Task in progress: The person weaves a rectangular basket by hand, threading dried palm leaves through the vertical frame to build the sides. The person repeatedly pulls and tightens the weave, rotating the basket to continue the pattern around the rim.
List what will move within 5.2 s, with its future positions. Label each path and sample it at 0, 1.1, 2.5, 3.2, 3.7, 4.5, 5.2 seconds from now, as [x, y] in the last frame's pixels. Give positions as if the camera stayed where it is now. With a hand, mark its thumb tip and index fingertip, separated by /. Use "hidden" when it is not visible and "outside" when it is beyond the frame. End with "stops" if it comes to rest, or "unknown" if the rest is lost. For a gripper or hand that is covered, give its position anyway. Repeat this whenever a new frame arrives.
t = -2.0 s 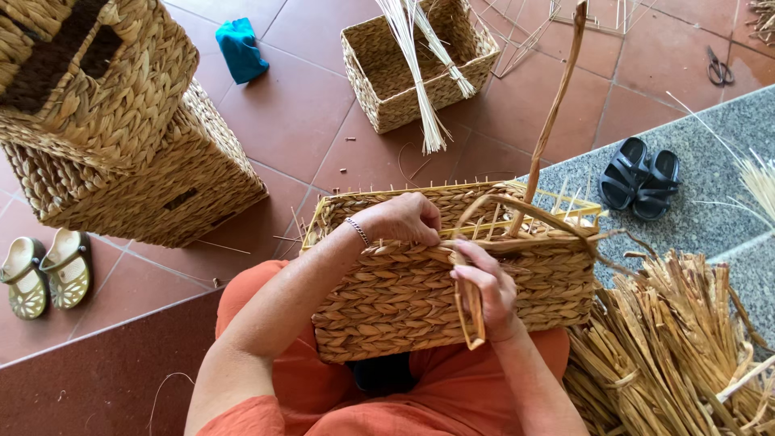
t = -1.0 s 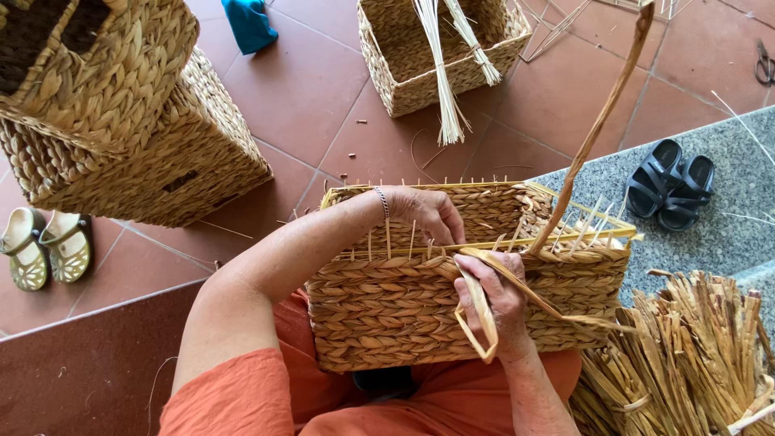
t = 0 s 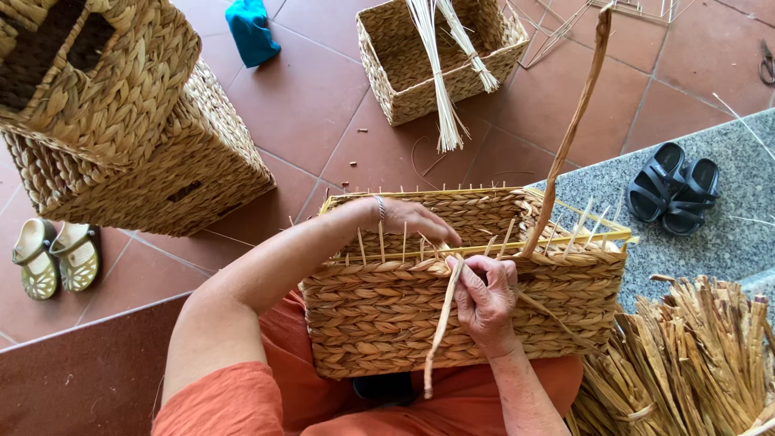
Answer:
unfinished rectangular woven basket: [460, 286] [462, 282] [454, 290] [449, 293] [458, 301] [448, 318] [452, 306]
tan dried weaving strands: [451, 285] [456, 220] [490, 246] [482, 245] [464, 238] [475, 310] [533, 321]
left hand: [441, 236]/[455, 238] [460, 239]/[448, 248] [487, 233]/[492, 232] [499, 220]/[494, 220] [338, 253]/[339, 251] [326, 239]/[320, 235] [431, 265]/[443, 259]
right hand: [451, 276]/[450, 259] [452, 270]/[459, 260] [509, 264]/[513, 260] [490, 258]/[489, 241] [471, 254]/[471, 252] [477, 334]/[481, 333] [604, 381]/[628, 381]

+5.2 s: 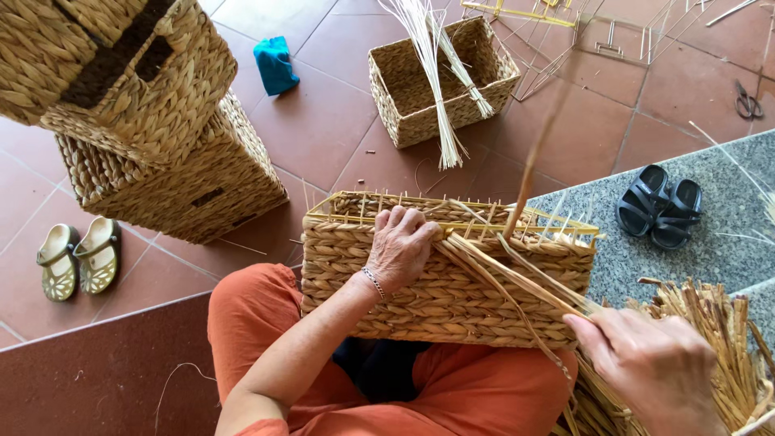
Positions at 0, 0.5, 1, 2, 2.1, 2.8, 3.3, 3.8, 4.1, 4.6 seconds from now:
unfinished rectangular woven basket: [446, 271] [439, 269] [435, 271] [439, 269] [438, 268] [432, 266] [435, 261] [432, 264] stops
tan dried weaving strands: [515, 279] [542, 263] [556, 262] [505, 259] [502, 259] [502, 256] [548, 249] [535, 253] [517, 258] [533, 248]
left hand: [428, 237]/[438, 230] [428, 237]/[438, 233] [447, 225]/[443, 221] [462, 237]/[472, 217] [458, 243]/[474, 230] [456, 218]/[462, 209] [466, 252]/[477, 230] [465, 234]/[465, 235] [471, 216]/[470, 207] [482, 219]/[493, 211]
right hand: [575, 326]/[595, 325] [668, 315]/[691, 333] unknown

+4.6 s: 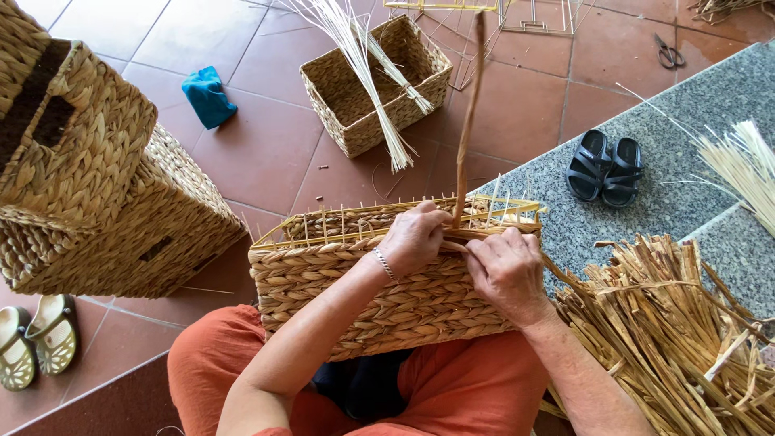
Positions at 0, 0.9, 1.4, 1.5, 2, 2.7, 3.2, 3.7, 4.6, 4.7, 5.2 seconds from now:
long thick brown dried stalk: [469, 119] [574, 187] [489, 239] [490, 241] [502, 243] [543, 244] [531, 242] [527, 224] [536, 238] [536, 236] hidden
tan dried weaving strands: [496, 248] [486, 240] [501, 268] [502, 269] [495, 274] [498, 267] [489, 280] [502, 255] [490, 248] [490, 251] [505, 252]
left hand: [443, 228]/[453, 218] [440, 239]/[449, 235] [440, 234]/[443, 228] [438, 231]/[444, 222] [436, 230]/[440, 216] [451, 233]/[450, 226] [440, 239]/[435, 242] [443, 216]/[444, 202] [450, 232]/[462, 215] [449, 226]/[463, 213] [467, 246]/[459, 238]
right hand: [464, 251]/[470, 243] [471, 207]/[477, 209] [475, 223]/[470, 235] [474, 224]/[466, 235] [461, 239]/[448, 240] [480, 230]/[482, 229] [459, 236]/[481, 236] [478, 260]/[495, 244] [493, 253]/[497, 248] [488, 257]/[491, 250] [482, 218]/[484, 212]

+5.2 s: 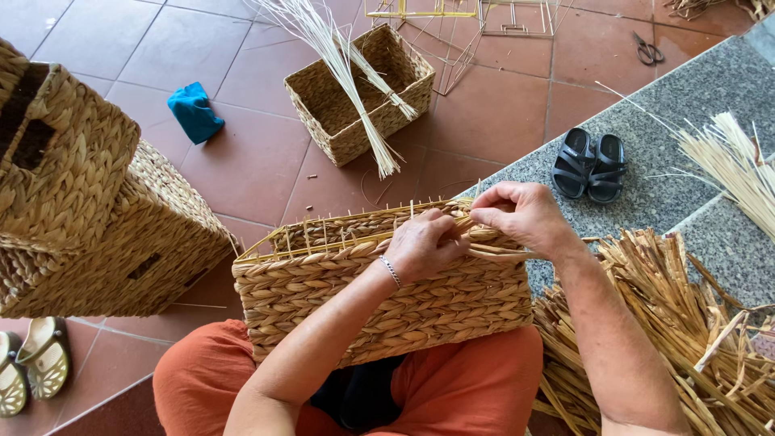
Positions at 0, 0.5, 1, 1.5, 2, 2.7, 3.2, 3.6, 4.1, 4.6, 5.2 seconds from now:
unfinished rectangular woven basket: [383, 283] [382, 283] [375, 283] [377, 281] [376, 283] [374, 286] [391, 283] [367, 288] [316, 305] stops
tan dried weaving strands: [496, 251] [489, 252] [485, 245] [506, 232] [511, 253] [489, 248] [495, 246] [476, 269] [427, 312] [437, 315] [448, 308]
left hand: [459, 246]/[451, 239] [443, 235]/[441, 234] [441, 222]/[450, 210] [456, 251]/[465, 225] [458, 237]/[461, 217] [453, 211]/[452, 206] [257, 299]/[219, 283] [239, 281]/[222, 271] [260, 293]/[244, 271] [401, 283]/[397, 276] [409, 283]/[417, 267]
right hand: [472, 218]/[474, 211] [464, 231]/[489, 232] [476, 262]/[491, 242] [487, 219]/[486, 214] [487, 217]/[487, 216] [487, 235]/[511, 240] [506, 227]/[522, 233] [493, 248]/[502, 259] [442, 291]/[462, 305] [458, 311]/[469, 308] [435, 327]/[445, 316]

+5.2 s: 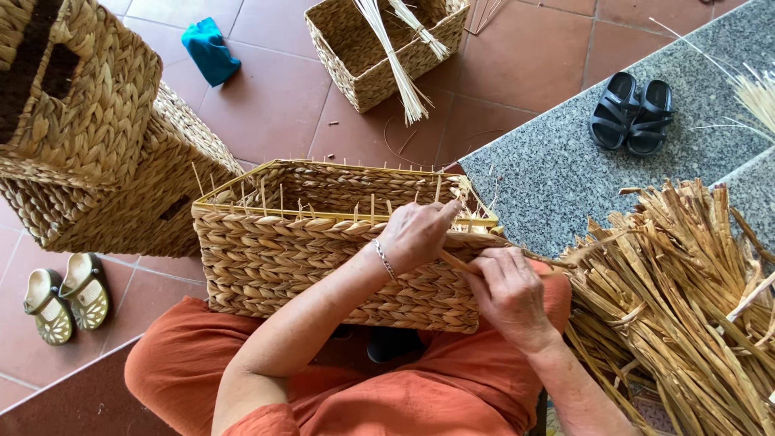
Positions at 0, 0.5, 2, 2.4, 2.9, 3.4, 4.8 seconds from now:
left hand: [438, 230]/[446, 214] [455, 253]/[447, 237] [445, 248]/[469, 215] [466, 248]/[466, 209] [454, 239]/[465, 215] [452, 233]/[450, 230] [451, 227]/[455, 207]
right hand: [465, 272]/[475, 261] [480, 223]/[488, 221] [487, 253]/[489, 239] [488, 227]/[490, 219] [486, 237]/[489, 231] [481, 245]/[492, 248] [515, 293]/[515, 299]

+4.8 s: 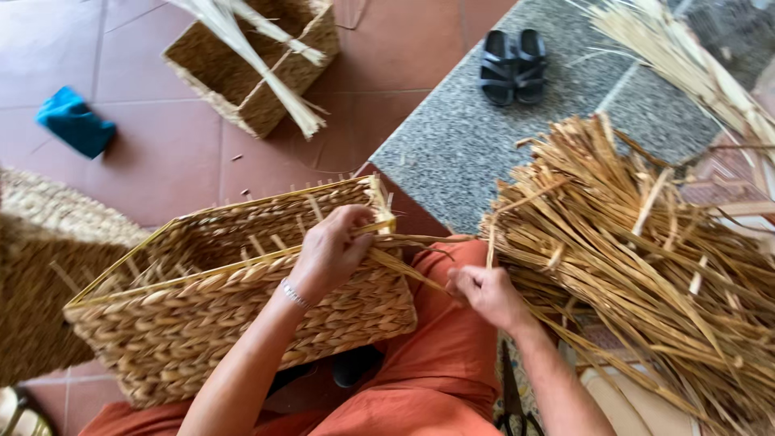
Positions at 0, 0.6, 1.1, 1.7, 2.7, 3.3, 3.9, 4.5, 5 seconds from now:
unfinished rectangular woven basket: [242, 291] [261, 275] [257, 282] [259, 279] [255, 283] [256, 284] [255, 281] stops
tan dried weaving strands: [409, 266] [436, 272] [433, 278] [409, 248] [432, 268] [402, 248] [397, 253] [384, 256] [422, 221]
long slender dried leaf strand: hidden hidden [633, 257] [548, 247] [531, 219] [538, 219] [539, 236] [548, 240] [544, 229]
left hand: [368, 236]/[366, 215] [368, 242]/[364, 235] [362, 245]/[360, 233] [369, 263]/[373, 250] [376, 233]/[376, 224] [386, 232]/[393, 222] [389, 228]/[389, 222] [389, 231]/[388, 220] [382, 226]/[398, 216]
right hand: [454, 278]/[457, 282] [599, 300]/[614, 316] [580, 205]/[583, 203] [404, 247]/[412, 242] [477, 302]/[483, 290] [391, 256]/[385, 243] [395, 250]/[396, 240] [405, 232]/[395, 227] [458, 202]/[459, 209]

